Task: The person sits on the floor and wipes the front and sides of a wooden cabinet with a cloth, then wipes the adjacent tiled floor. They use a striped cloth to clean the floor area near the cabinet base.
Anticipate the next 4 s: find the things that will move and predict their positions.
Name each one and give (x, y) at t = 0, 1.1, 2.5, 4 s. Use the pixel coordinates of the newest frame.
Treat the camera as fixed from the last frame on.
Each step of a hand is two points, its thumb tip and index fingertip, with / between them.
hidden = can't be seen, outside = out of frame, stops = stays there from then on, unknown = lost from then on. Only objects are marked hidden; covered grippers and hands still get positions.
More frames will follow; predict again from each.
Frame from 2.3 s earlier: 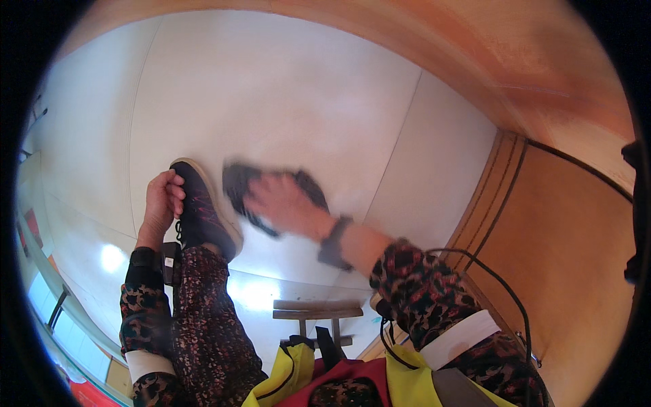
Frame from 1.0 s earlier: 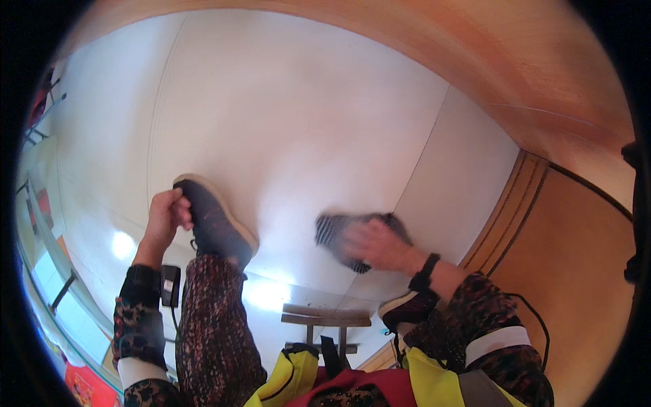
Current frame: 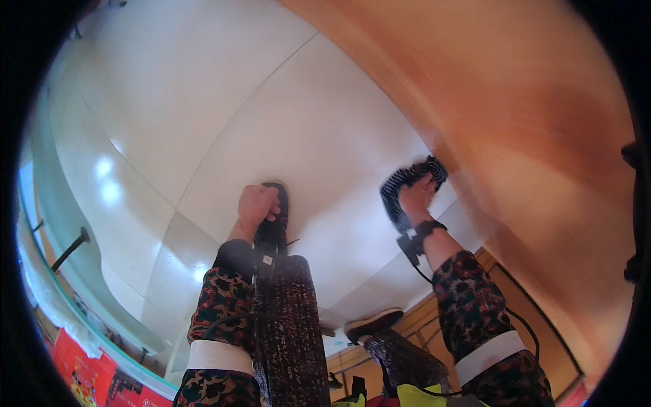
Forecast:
black and gray striped cloth: (411, 190) (291, 88) (258, 40) (270, 66)
left hand: (274, 190)/(275, 202) (181, 141)/(171, 136) (177, 128)/(155, 127) (180, 138)/(158, 135)
right hand: (404, 186)/(429, 172) (285, 85)/(301, 58) (264, 36)/(266, 14) (249, 71)/(262, 39)

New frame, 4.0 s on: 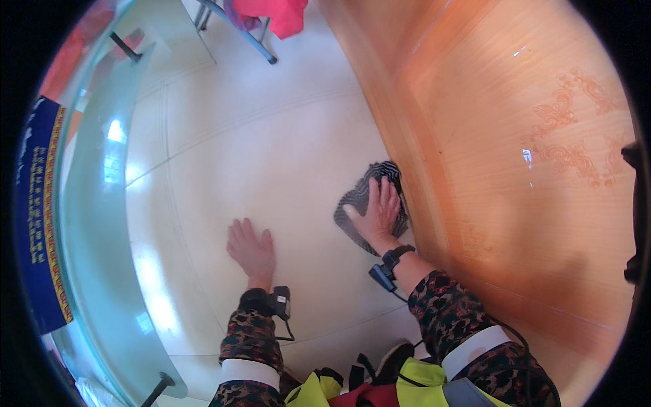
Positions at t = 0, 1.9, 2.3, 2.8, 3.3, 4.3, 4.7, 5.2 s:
black and gray striped cloth: (372, 206) (372, 210) (360, 199) (389, 270) (416, 223) (498, 176) (464, 218) (616, 167)
left hand: (265, 233)/(244, 220) (306, 308)/(280, 302) (299, 299)/(272, 294) (296, 268)/(268, 261) (371, 213)/(404, 202) (484, 167)/(492, 168) (456, 188)/(470, 194) (610, 186)/(610, 140)
right hand: (352, 202)/(373, 176) (406, 197)/(414, 177) (364, 208)/(375, 186) (412, 253)/(401, 241) (457, 200)/(446, 192) (526, 171)/(515, 165) (482, 231)/(487, 214) unknown

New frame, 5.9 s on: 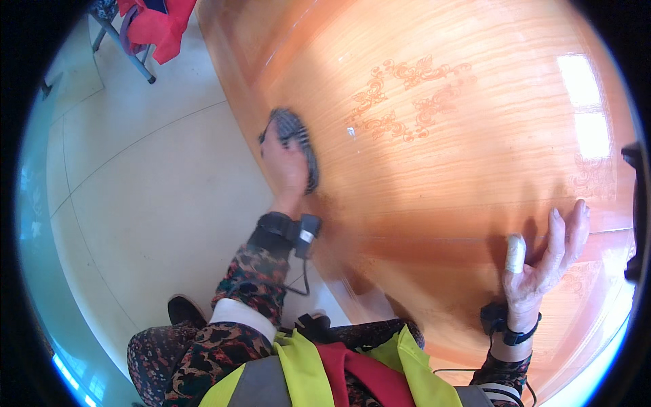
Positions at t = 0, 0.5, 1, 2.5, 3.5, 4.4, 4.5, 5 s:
black and gray striped cloth: (292, 148) (289, 127) (292, 128) (286, 178) (284, 175) (292, 195) (293, 196) (287, 176)
left hand: (304, 137)/(284, 115) (302, 133)/(288, 112) (292, 137)/(271, 114) (298, 161)/(276, 142) (295, 166)/(275, 141) (297, 167)/(289, 170) (297, 169)/(292, 171) (287, 149)/(286, 150)
right hand: (517, 229)/(552, 204) (518, 235)/(552, 203) (512, 261)/(542, 242) (525, 272)/(548, 255) (517, 272)/(540, 255) (525, 274)/(545, 255) (525, 274)/(544, 256) (518, 268)/(539, 250)

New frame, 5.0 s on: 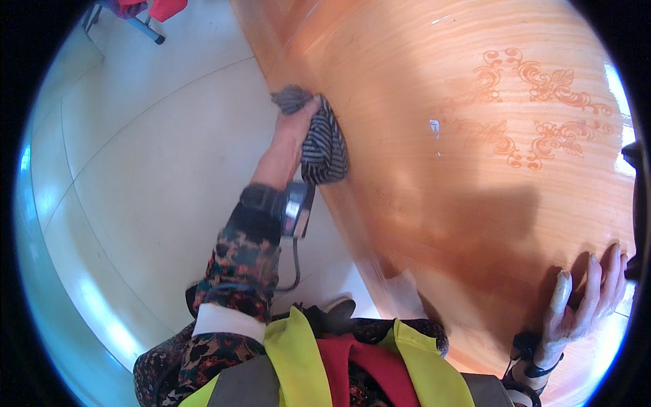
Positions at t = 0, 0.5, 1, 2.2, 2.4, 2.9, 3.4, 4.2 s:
left hand: (319, 104)/(316, 106) (331, 119)/(312, 101) (331, 123)/(304, 97) (333, 124)/(306, 95) (331, 124)/(304, 93) (331, 125)/(306, 93) (330, 119)/(304, 96) (323, 117)/(295, 95)

